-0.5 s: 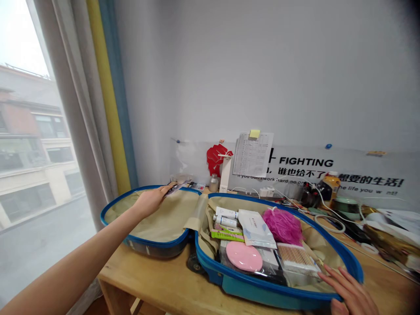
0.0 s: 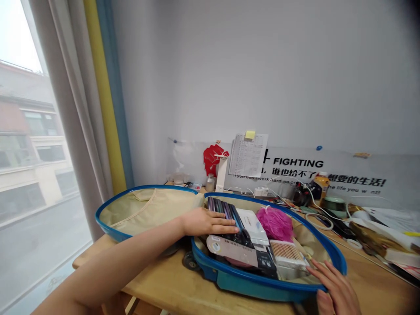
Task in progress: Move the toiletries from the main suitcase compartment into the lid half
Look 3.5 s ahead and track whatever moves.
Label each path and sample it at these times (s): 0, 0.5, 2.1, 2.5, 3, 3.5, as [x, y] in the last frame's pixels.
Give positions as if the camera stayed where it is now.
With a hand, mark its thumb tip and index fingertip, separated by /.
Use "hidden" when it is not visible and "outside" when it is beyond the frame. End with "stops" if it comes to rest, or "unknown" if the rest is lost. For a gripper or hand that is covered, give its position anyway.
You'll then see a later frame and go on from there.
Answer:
blue suitcase: [220, 238] [220, 238] [240, 244] [272, 250] [277, 248] [277, 248]
dark toothbrush multipack: [228, 231] [228, 230] [266, 241] [296, 245] [292, 228] [288, 210]
left hand: [216, 228]/[235, 231] [212, 226]/[232, 231] [194, 257]/[200, 259] [235, 269]/[240, 275] [178, 250]/[185, 239] [174, 250]/[180, 237]

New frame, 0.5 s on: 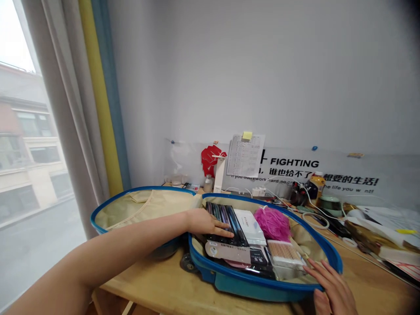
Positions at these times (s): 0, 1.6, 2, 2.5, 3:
blue suitcase: [217, 239] [238, 245] [270, 250] [275, 248] [275, 248]
dark toothbrush multipack: [226, 231] [264, 241] [293, 245] [289, 228] [285, 210]
left hand: [210, 227]/[230, 232] [192, 259]/[198, 261] [233, 270]/[239, 276] [175, 252]/[183, 240] [171, 252]/[178, 238]

